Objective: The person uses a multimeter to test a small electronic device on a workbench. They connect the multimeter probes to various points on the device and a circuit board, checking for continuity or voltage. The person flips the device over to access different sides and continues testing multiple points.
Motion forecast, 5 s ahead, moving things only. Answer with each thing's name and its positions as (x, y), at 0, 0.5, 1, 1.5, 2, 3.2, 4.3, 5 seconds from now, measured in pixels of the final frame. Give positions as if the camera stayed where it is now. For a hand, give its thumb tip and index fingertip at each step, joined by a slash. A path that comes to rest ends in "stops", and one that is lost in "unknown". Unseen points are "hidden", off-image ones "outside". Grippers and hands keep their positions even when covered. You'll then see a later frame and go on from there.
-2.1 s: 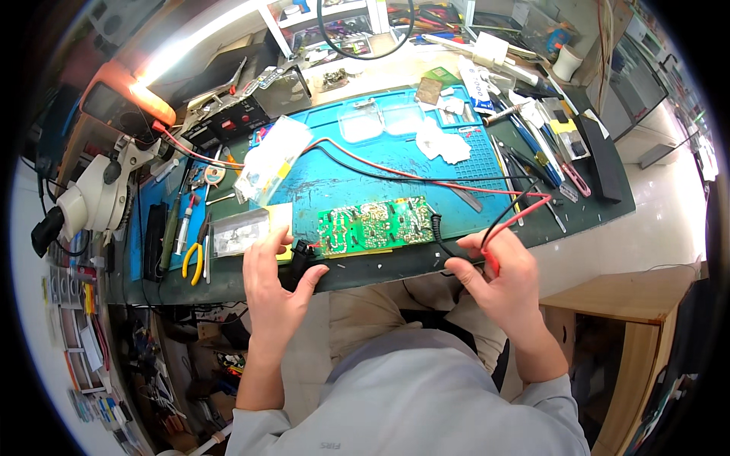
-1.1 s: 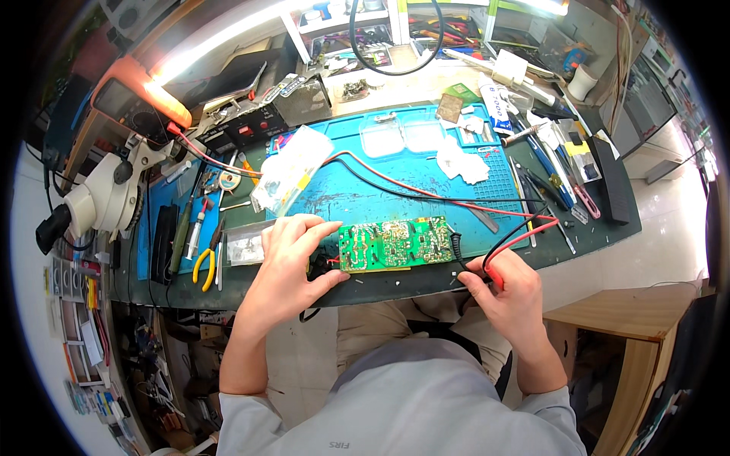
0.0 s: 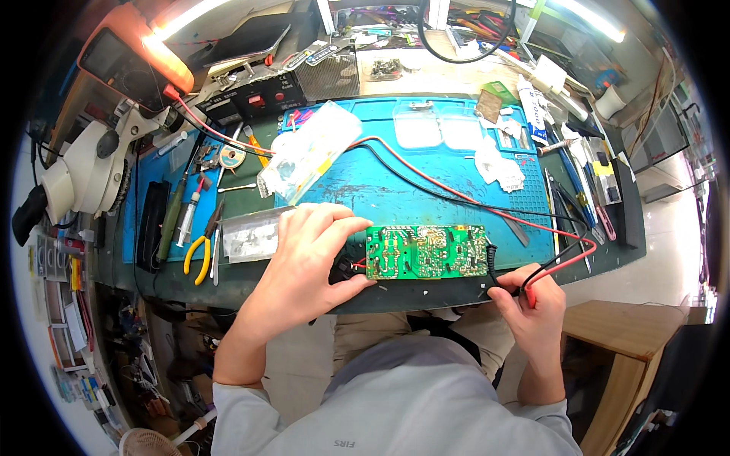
green circuit board with black cables: (427, 252) (432, 263) (449, 251) (475, 244) (428, 250) stops
red multimeter probe: (530, 296) (535, 303) (540, 295) (549, 290) (573, 311) (549, 359) (590, 306) (506, 331)
black multimeter probe: (522, 291) (526, 302) (535, 289) (541, 287) (569, 304) (524, 346) (583, 296) (466, 306)
left hand: (359, 279)/(366, 229) (357, 285)/(365, 236) (382, 287)/(379, 234) (403, 290)/(390, 231) (377, 285)/(365, 219) (378, 339)/(380, 305) (159, 79)/(160, 95) (423, 307)/(448, 268)
right hand: (494, 292)/(505, 284) (496, 300)/(507, 289) (504, 283)/(513, 279) (514, 280)/(520, 277) (557, 286)/(537, 292) (484, 362)/(494, 334) (589, 289)/(568, 284) (425, 328)/(441, 293)

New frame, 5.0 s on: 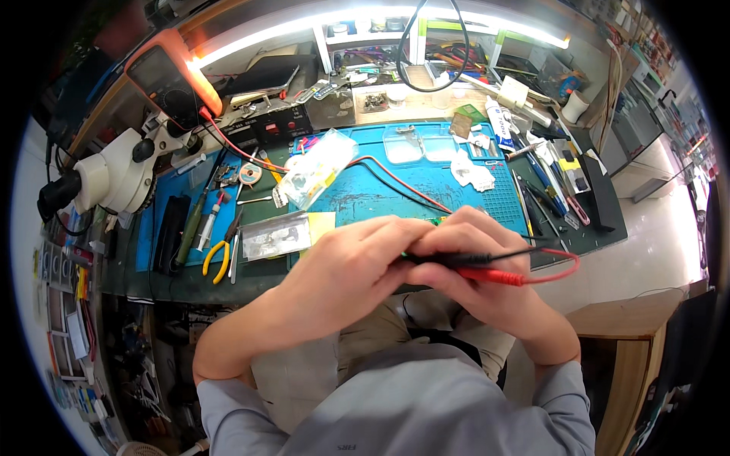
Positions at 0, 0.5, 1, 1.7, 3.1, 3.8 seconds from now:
red multimeter probe: (481, 275) (432, 315) (442, 304) (423, 306) stops
black multimeter probe: (447, 260) (322, 226) (356, 222) (350, 230) (328, 235) hidden
left hand: (415, 267)/(429, 232) (348, 244)/(349, 234) (367, 244)/(361, 226) (364, 250)/(362, 234) (358, 248)/(354, 239) unknown
right hand: (418, 280)/(426, 247) (399, 312)/(403, 291) (424, 305)/(431, 285) (401, 309)/(409, 286) (388, 288)/(399, 282) (388, 285)/(396, 281)

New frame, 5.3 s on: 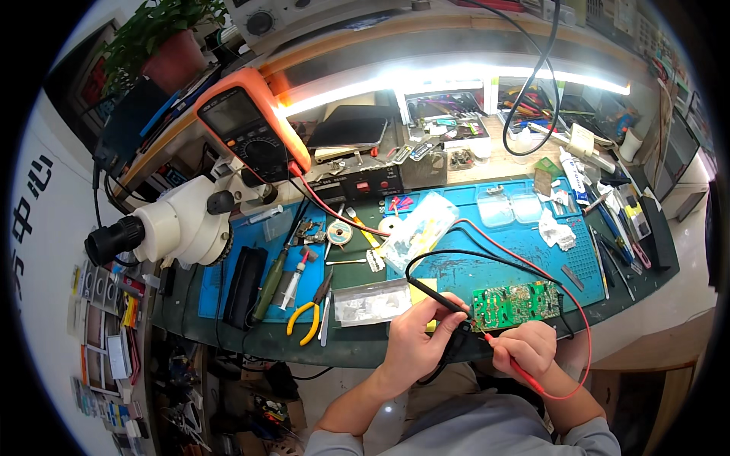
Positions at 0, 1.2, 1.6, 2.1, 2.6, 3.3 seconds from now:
black multimeter probe: (440, 300) (440, 299) (440, 305) (448, 312) (438, 311) (448, 310)

